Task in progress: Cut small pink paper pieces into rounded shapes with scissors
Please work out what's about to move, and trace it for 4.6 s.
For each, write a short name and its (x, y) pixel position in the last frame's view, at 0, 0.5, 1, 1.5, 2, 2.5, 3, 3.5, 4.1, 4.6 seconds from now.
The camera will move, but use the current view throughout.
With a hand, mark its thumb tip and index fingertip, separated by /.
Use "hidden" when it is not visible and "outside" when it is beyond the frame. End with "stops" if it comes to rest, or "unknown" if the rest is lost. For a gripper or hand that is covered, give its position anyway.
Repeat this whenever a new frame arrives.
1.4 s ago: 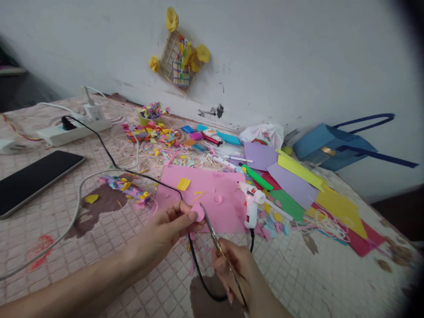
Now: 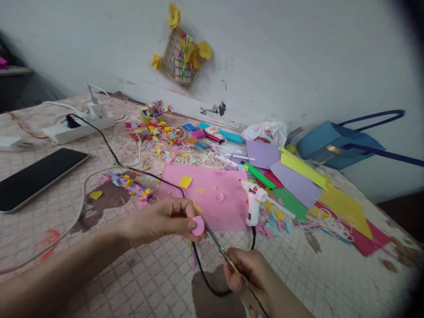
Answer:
gold-handled scissors: (228, 259) (228, 262) (231, 272) (233, 284) (234, 296) (234, 297) (233, 297) (231, 259) (211, 246) (231, 226)
small round pink paper piece: (197, 225) (196, 229) (193, 242) (188, 259) (185, 272) (183, 275) (182, 277) (190, 264) (195, 264) (207, 231)
left hand: (201, 226)/(195, 228) (199, 232)/(192, 230) (199, 244)/(190, 242) (198, 262)/(186, 259) (194, 281)/(182, 269) (194, 280)/(184, 268) (194, 282)/(181, 272) (196, 270)/(188, 266) (207, 266)/(199, 273) (214, 234)/(205, 240)
right hand: (222, 280)/(236, 293) (223, 277)/(235, 296) (226, 290)/(242, 308) (234, 306)/outside outside outside (236, 316)/outside (218, 283)/(226, 286) (201, 260)/(206, 265) (210, 230)/(215, 242)

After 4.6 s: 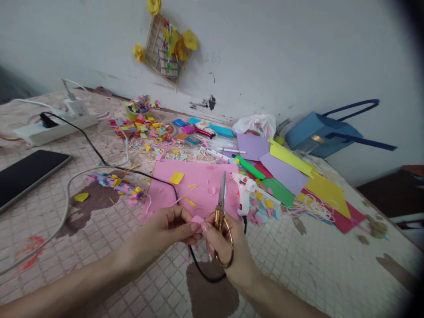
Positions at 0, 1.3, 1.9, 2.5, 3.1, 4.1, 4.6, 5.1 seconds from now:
gold-handled scissors: (221, 217) (221, 244) (222, 246) (217, 213) (210, 211) (213, 223) stops
small round pink paper piece: (197, 223) (193, 216) (193, 218) (193, 216) (194, 221) (196, 191) stops
left hand: (203, 226)/(196, 232) (198, 216)/(190, 224) (197, 219)/(191, 226) (196, 214)/(191, 223) (200, 220)/(196, 227) (201, 192)/(197, 199) stops
right hand: (200, 223)/(205, 233) (220, 252)/(223, 270) (217, 255)/(229, 268) (200, 224)/(207, 227) (196, 221)/(203, 227) (207, 227)/(211, 246) (203, 227)/(207, 246) (204, 227)/(208, 245)

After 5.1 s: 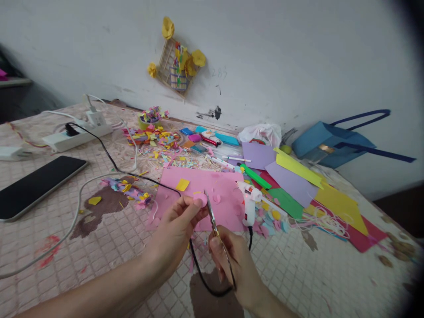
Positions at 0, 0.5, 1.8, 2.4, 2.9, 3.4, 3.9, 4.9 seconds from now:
gold-handled scissors: (216, 231) (219, 233) (227, 236) (226, 243) (225, 242) (226, 245) (229, 256) (237, 249)
small round pink paper piece: (199, 200) (200, 201) (197, 205) (197, 212) (199, 215) (197, 218) (192, 230) (191, 250)
left hand: (204, 200)/(202, 207) (202, 200)/(198, 206) (201, 206)/(197, 211) (200, 212)/(194, 217) (203, 215)/(199, 218) (200, 220)/(194, 220) (195, 231)/(188, 233) (199, 254)/(193, 255)
right hand: (210, 235)/(213, 255) (211, 237)/(221, 255) (219, 247)/(239, 258) (216, 253)/(234, 268) (218, 247)/(235, 265) (220, 251)/(239, 268) (219, 267)/(243, 280) (233, 264)/(229, 268)

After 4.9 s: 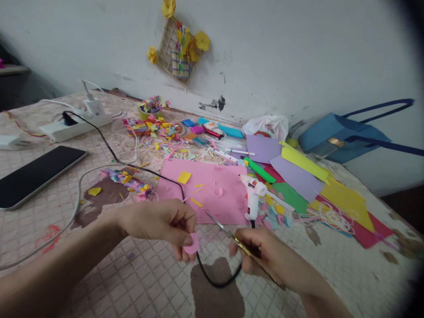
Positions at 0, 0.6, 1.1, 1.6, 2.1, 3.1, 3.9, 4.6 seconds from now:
gold-handled scissors: (239, 243) (211, 244) (236, 219) (228, 232) (217, 236) (215, 240) (217, 236) (219, 235)
small round pink paper piece: (191, 243) (198, 267) (212, 225) (200, 200) (196, 190) (194, 190) (199, 200) (201, 203)
left hand: (200, 247)/(193, 249) (199, 265)/(201, 277) (222, 227)/(215, 230) (205, 199)/(199, 207) (201, 191)/(196, 197) (196, 189)/(196, 198) (203, 200)/(201, 209) (203, 204)/(202, 213)
right hand: (235, 257)/(231, 261) (210, 261)/(210, 267) (217, 222)/(225, 233) (229, 235)/(217, 250) (219, 242)/(209, 259) (211, 244)/(211, 266) (215, 240)/(210, 262) (218, 238)/(210, 261)

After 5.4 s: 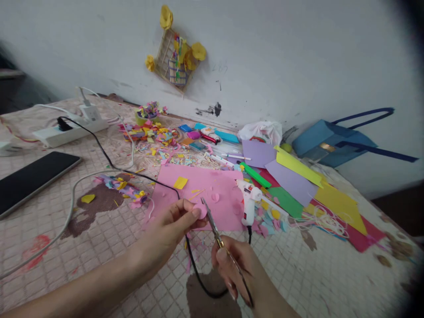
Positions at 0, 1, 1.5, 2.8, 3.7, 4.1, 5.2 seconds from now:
gold-handled scissors: (219, 242) (226, 247) (226, 253) (224, 263) (225, 230) (207, 235) (219, 245)
small round pink paper piece: (199, 210) (199, 215) (195, 223) (187, 238) (193, 245) (194, 255) (190, 198)
left hand: (201, 209)/(201, 216) (203, 214)/(201, 220) (199, 223)/(195, 227) (191, 238)/(187, 243) (200, 244)/(190, 251) (204, 254)/(196, 263) (194, 196)/(190, 204)
right hand: (218, 247)/(217, 269) (215, 255)/(236, 274) (216, 267)/(241, 278) (212, 283)/(238, 287) (210, 247)/(210, 244) (202, 254)/(204, 255) (216, 251)/(208, 268)

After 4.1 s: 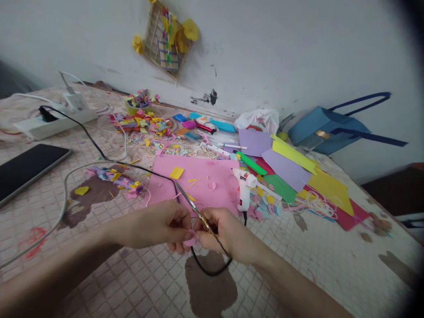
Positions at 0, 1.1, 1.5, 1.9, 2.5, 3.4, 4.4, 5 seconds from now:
gold-handled scissors: (203, 221) (214, 229) (212, 229) (211, 226) (215, 223) (217, 225) (222, 231) (225, 240)
small round pink paper piece: (190, 239) (185, 186) (186, 185) (190, 191) (195, 196) (195, 198) (193, 206) (190, 216)
left hand: (200, 237)/(193, 246) (189, 183)/(186, 192) (188, 184)/(187, 192) (193, 188)/(190, 197) (196, 197)/(193, 205) (199, 197)/(194, 208) (197, 205)/(189, 212) (195, 218)/(185, 219)
right hand: (198, 238)/(200, 239) (212, 234)/(204, 250) (210, 232)/(200, 250) (210, 229)/(202, 245) (212, 226)/(209, 248) (213, 229)/(215, 249) (210, 241)/(233, 255) (215, 252)/(239, 261)

